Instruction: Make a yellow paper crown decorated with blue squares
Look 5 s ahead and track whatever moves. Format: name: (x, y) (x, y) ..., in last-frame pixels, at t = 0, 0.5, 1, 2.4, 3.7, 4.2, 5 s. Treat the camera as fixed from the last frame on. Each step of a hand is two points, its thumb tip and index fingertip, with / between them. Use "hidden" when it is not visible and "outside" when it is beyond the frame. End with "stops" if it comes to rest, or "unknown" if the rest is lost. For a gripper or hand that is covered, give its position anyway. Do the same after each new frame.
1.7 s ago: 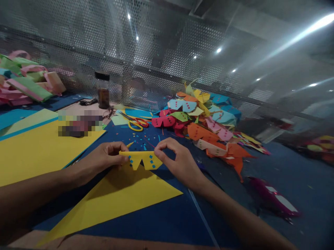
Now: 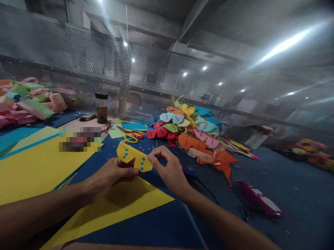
yellow paper glasses with blue squares: (135, 156) (135, 153) (135, 150) (130, 173) (120, 201) (104, 207) (110, 212)
left hand: (142, 171)/(140, 167) (137, 166)/(134, 167) (134, 160)/(132, 164) (133, 151)/(133, 155) (135, 172)/(132, 172) (137, 172)/(133, 174) (140, 177)/(134, 178)
right hand: (149, 155)/(151, 161) (148, 156)/(150, 163) (149, 155)/(148, 164) (150, 157)/(150, 160) (142, 164)/(143, 167) (141, 167)/(140, 170) (137, 173)/(138, 176)

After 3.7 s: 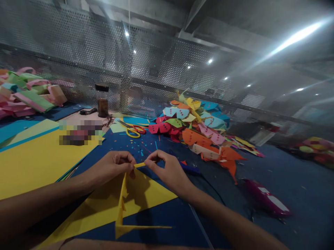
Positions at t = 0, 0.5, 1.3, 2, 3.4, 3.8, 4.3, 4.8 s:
yellow paper glasses with blue squares: (122, 198) (105, 203) (112, 209) (106, 211) (102, 213) stops
left hand: (138, 169)/(134, 168) (140, 168)/(135, 170) (143, 173)/(136, 174) (140, 173)/(132, 175) (139, 172)/(134, 175) (138, 175)/(133, 175) (138, 175)/(133, 174) (139, 173)/(136, 175)
right hand: (145, 160)/(147, 163) (144, 163)/(143, 166) (140, 169)/(141, 172) (141, 172)/(140, 177) (143, 172)/(139, 175) (141, 171)/(140, 175) (141, 175)/(138, 178) (138, 169)/(140, 173)

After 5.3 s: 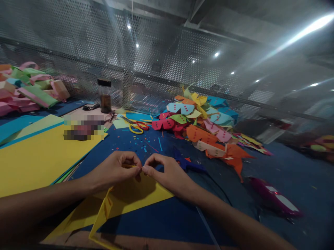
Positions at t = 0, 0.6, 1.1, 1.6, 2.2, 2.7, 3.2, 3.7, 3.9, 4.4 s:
yellow paper glasses with blue squares: (105, 206) (106, 206) (107, 205) (110, 202) (109, 203) (109, 203) (114, 197) (111, 195) (114, 191) (116, 186)
left hand: (143, 171)/(139, 171) (143, 170)/(140, 169) (142, 171)/(139, 171) (141, 169)/(138, 168) (143, 168)/(138, 169) (144, 168)/(139, 169) (145, 163)/(139, 165) (145, 162)/(139, 166) (145, 160)/(139, 163) (145, 158)/(139, 161)
right hand: (143, 167)/(144, 170) (143, 169)/(144, 171) (144, 169)/(142, 171) (147, 165)/(145, 168) (144, 165)/(143, 168) (143, 164)/(145, 169) (145, 159)/(149, 166) (145, 161)/(149, 168) (146, 159)/(151, 167) (147, 158)/(150, 166)

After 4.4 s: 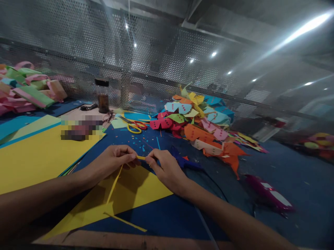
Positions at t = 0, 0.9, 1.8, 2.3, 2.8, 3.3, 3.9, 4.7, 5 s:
yellow paper glasses with blue squares: (114, 185) (114, 185) (114, 179) (123, 164) (130, 156) (131, 154) (127, 152) stops
left hand: (142, 157)/(137, 160) (142, 157)/(137, 161) (143, 152)/(140, 157) (137, 144)/(138, 142) (131, 199)/(138, 179) (127, 174)/(126, 177) (127, 166)/(125, 171) (133, 171)/(129, 177) (134, 172)/(130, 177)
right hand: (145, 157)/(148, 164) (145, 157)/(150, 166) (148, 153)/(152, 162) (154, 147)/(156, 157) (156, 146)/(159, 155) (155, 146)/(160, 156) (137, 170)/(140, 167) (135, 174)/(135, 178) (135, 173)/(135, 177)

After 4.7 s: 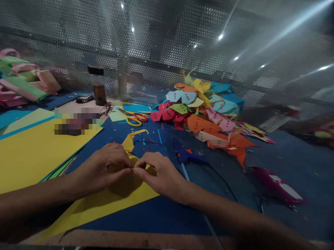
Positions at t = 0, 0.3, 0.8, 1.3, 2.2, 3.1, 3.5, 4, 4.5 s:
left hand: (133, 167)/(129, 172) (134, 167)/(130, 172) (133, 164)/(126, 170) (130, 162)/(129, 166) (131, 164)/(131, 168) (131, 163)/(131, 167) (131, 163)/(132, 165) (130, 162)/(131, 165) (122, 142)/(129, 143)
right hand: (136, 169)/(135, 173) (136, 168)/(136, 173) (135, 168)/(135, 166) (137, 166)/(135, 164) (136, 165)/(136, 165) (134, 167)/(138, 167) stops

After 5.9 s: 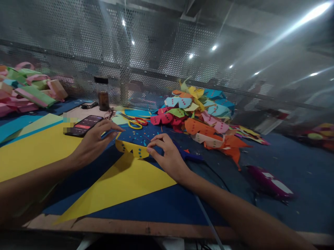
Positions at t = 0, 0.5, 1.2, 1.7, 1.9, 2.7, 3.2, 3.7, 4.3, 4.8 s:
yellow paper glasses with blue squares: (132, 149) (133, 153) (134, 154) (134, 154) (134, 154) (134, 154) (134, 154) (134, 154) (135, 155) (147, 135)
left hand: (118, 131)/(123, 132) (120, 138)/(124, 139) (116, 144)/(119, 147) (118, 143)/(122, 146) (117, 143)/(122, 147) (118, 143)/(122, 147) (118, 144)/(121, 147) (115, 145)/(120, 148) (116, 146)/(121, 149) (120, 138)/(123, 126)
right hand: (148, 148)/(147, 150) (149, 149)/(148, 151) (150, 149)/(149, 150) (150, 149)/(149, 151) (150, 148)/(149, 150) (150, 147)/(148, 151) (150, 148)/(149, 151) (150, 148)/(149, 152) (150, 147)/(149, 151) (163, 127)/(163, 131)

